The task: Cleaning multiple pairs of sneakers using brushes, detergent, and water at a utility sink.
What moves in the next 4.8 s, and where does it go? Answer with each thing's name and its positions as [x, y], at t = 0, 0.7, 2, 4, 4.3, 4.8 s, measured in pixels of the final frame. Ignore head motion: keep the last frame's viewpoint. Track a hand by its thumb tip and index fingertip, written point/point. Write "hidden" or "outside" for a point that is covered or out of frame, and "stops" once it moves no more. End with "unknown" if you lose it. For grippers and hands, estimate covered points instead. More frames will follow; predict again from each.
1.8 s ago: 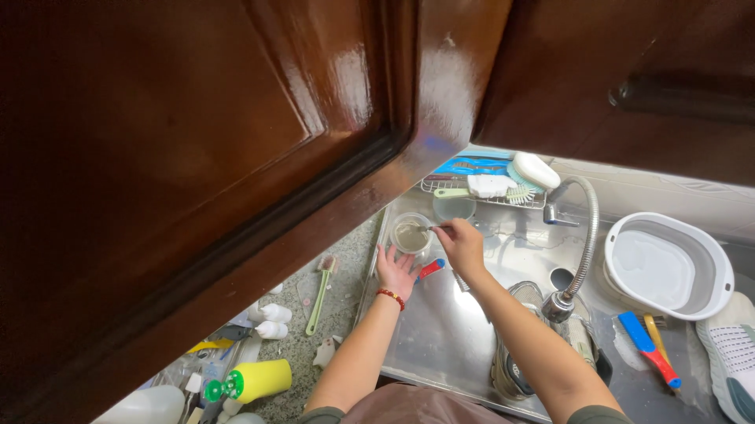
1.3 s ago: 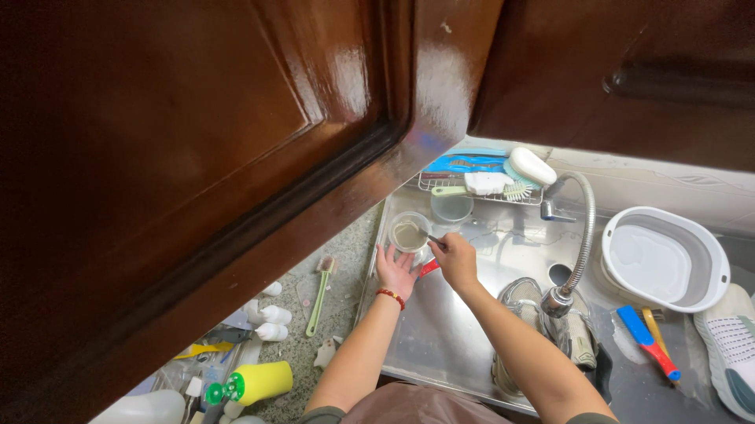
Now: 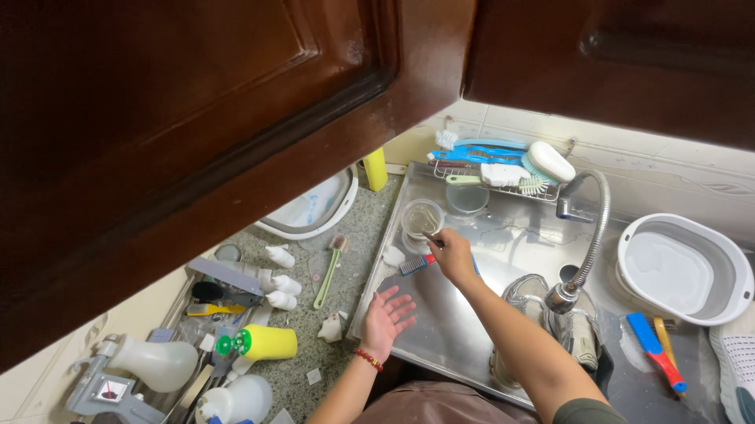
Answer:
dark-handled stirring tool: [432, 238] [442, 224] [454, 224] [462, 227] stops
left hand: [375, 294]/[396, 289] [352, 327]/[374, 319] [356, 338]/[371, 331] [521, 379]/[514, 364] [523, 387]/[515, 373] [529, 382]/[523, 368]
right hand: [429, 242]/[435, 239] [447, 227]/[450, 227] [461, 230]/[461, 223] unknown

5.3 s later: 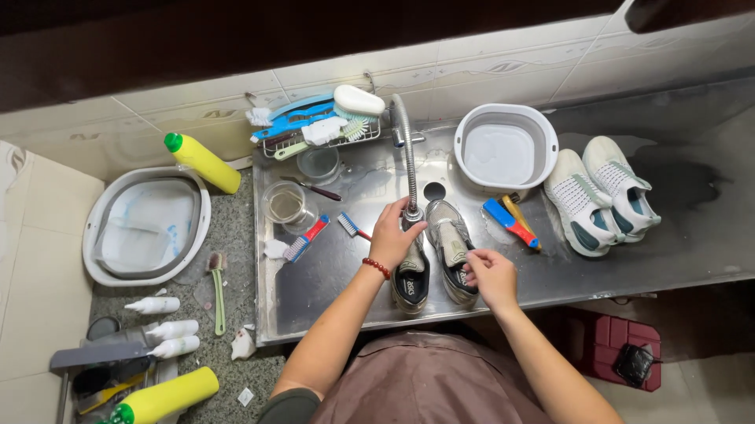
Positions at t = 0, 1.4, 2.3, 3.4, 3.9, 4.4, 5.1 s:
silver-grey running sneaker: [409, 269] [409, 269] [409, 269] [409, 269] [404, 253] [407, 252] [401, 252]
silver-grey running sneaker: [453, 251] [466, 250] [469, 250] [461, 248] stops
black ASICS insole: [460, 280] [460, 280] [468, 253] [464, 164] [383, 183] stops
left hand: [421, 223]/[404, 198] [445, 258]/[438, 256] [446, 260]/[448, 253] [396, 291]/[390, 278] [398, 290]/[390, 276] [398, 271]/[389, 269] [395, 275]/[388, 275]
right hand: [472, 253]/[470, 253] [470, 267]/[452, 249] [475, 240]/[467, 234] [475, 164]/[477, 167] [431, 167]/[425, 175] [412, 298]/[406, 295] [411, 240]/[411, 237]

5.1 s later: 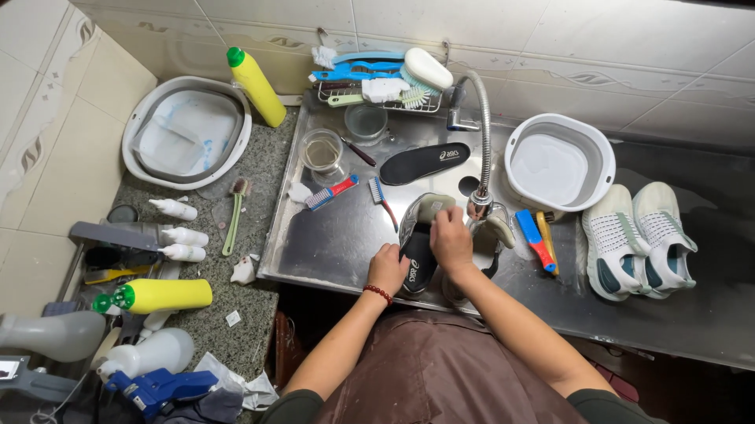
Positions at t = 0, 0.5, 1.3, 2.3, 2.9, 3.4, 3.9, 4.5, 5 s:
silver-grey running sneaker: [419, 239] [425, 235] [430, 239] [420, 260] [427, 258] stops
black ASICS insole: [416, 261] [421, 260] [427, 259] [487, 254] [481, 247] [449, 253] [395, 209] [425, 167] [464, 159]
left hand: [406, 260]/[400, 258] [414, 261]/[409, 256] [411, 250]/[405, 247] [405, 261]/[400, 251] [397, 242]/[404, 233] [389, 238]/[384, 217] [352, 216]/[354, 211] [400, 199]/[411, 168] [436, 183]/[454, 153]
right hand: [434, 230]/[435, 228] [419, 257]/[427, 241] [444, 243]/[445, 244] [493, 259]/[474, 260] [490, 250]/[472, 254] [484, 262]/[453, 274] [520, 251]/[498, 241] [555, 305]/[536, 296] [564, 331]/[546, 320]

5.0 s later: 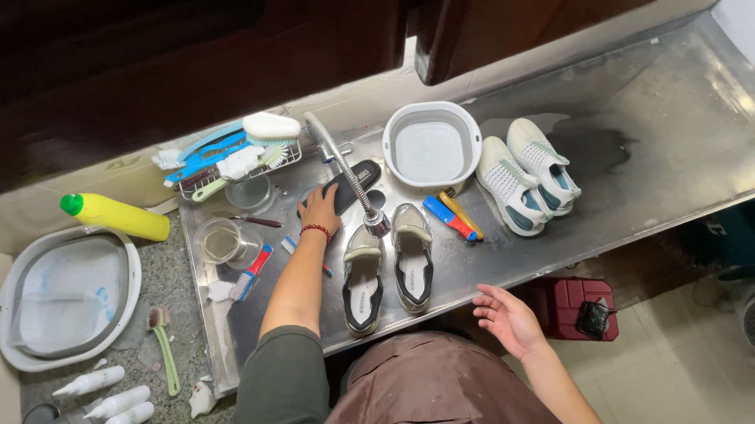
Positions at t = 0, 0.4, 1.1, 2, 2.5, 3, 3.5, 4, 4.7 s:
silver-grey running sneaker: [362, 280] [362, 280] [338, 285] [337, 290] [340, 285] [330, 278] [347, 293] [328, 291] [280, 319]
silver-grey running sneaker: [412, 258] [412, 258] [402, 263] [394, 266] [393, 253] [393, 253] [393, 253] [393, 253] [417, 252]
black ASICS insole: [347, 188] [335, 201] stops
left hand: [335, 222]/[335, 188] [337, 251]/[331, 237] [323, 286]/[317, 281] [312, 265]/[306, 263] [338, 287]/[332, 275] [349, 322]/[332, 313] [348, 324]/[340, 305] [342, 310]/[315, 301] [270, 330]/[262, 322]
right hand: [497, 290]/[481, 288] [444, 290]/[444, 276] [411, 260]/[411, 226] [374, 251]/[367, 218] [369, 289]/[363, 281] [365, 280]/[355, 277] [360, 294]/[354, 297] [367, 288]/[368, 287] [432, 253]/[436, 236]

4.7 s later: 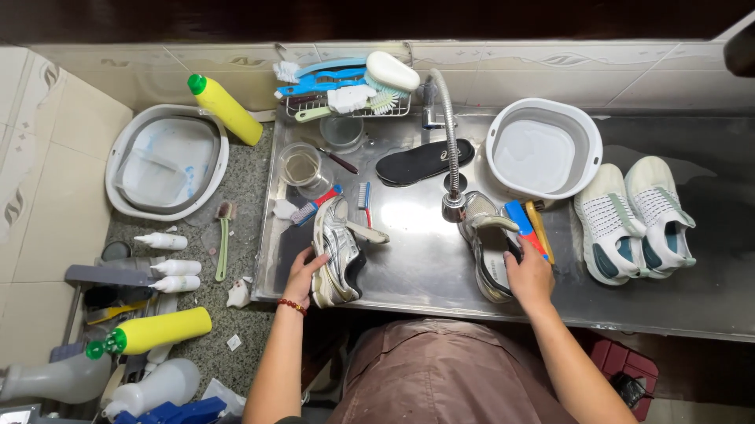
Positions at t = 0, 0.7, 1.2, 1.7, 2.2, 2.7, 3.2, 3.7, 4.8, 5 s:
silver-grey running sneaker: [336, 251] [348, 259] [379, 263] [395, 260] [401, 253] [409, 252] [408, 240] [404, 223] [432, 226] [437, 227]
silver-grey running sneaker: [491, 246] [692, 269] outside [752, 254] stops
pair of white and teal sneakers: [634, 219] [634, 219] [634, 219] [650, 214] [675, 220] stops
flexible metal faucet hose: [451, 138] [451, 138] [451, 138] [451, 138] [451, 138] [451, 138] [451, 138] [425, 121] [440, 117] [441, 122]
left hand: [325, 256]/[319, 245] [337, 269]/[329, 250] [367, 272]/[356, 253] [384, 271]/[369, 251] [390, 267]/[370, 246] [405, 270]/[395, 243] [416, 256]/[388, 237] [425, 246]/[383, 226] [438, 250]/[410, 216] [437, 248]/[413, 218]
right hand: [506, 254]/[517, 239] [719, 300]/[718, 299] outside [661, 241]/[670, 238] [622, 205]/[631, 204] [462, 112]/[445, 123] [443, 163]/[428, 151] [398, 161]/[395, 160] [430, 170]/[432, 157] [451, 176]/[456, 154]

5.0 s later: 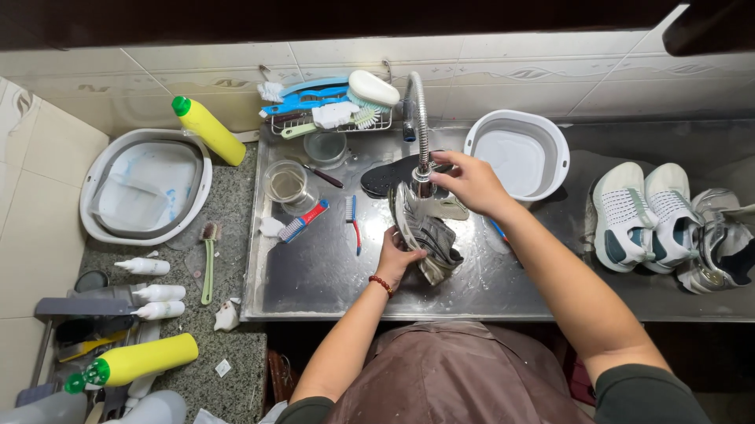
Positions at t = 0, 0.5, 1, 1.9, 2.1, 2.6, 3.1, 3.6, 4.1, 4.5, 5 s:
silver-grey running sneaker: [425, 232] [439, 228] [456, 239] [416, 242] [423, 241] [447, 243] [450, 250] [447, 255] [435, 252] [424, 239] [420, 231]
left hand: [425, 252]/[401, 224] [425, 237]/[424, 222] [410, 206]/[415, 201] [371, 224]/[374, 219] [387, 222]/[388, 216] [424, 214]/[421, 204] [420, 204]/[420, 203] [419, 203]/[422, 206] [406, 196]/[402, 207] [432, 244]/[396, 212] [406, 223]/[400, 211]
right hand: [435, 179]/[438, 159] [465, 254]/[472, 238] [486, 268]/[488, 241] [425, 210]/[422, 206] [435, 212]/[439, 208] [436, 220]/[439, 201] [435, 212]/[437, 210] [430, 207]/[425, 211] [440, 242]/[442, 225] [436, 233]/[442, 238] [435, 235]/[434, 230]

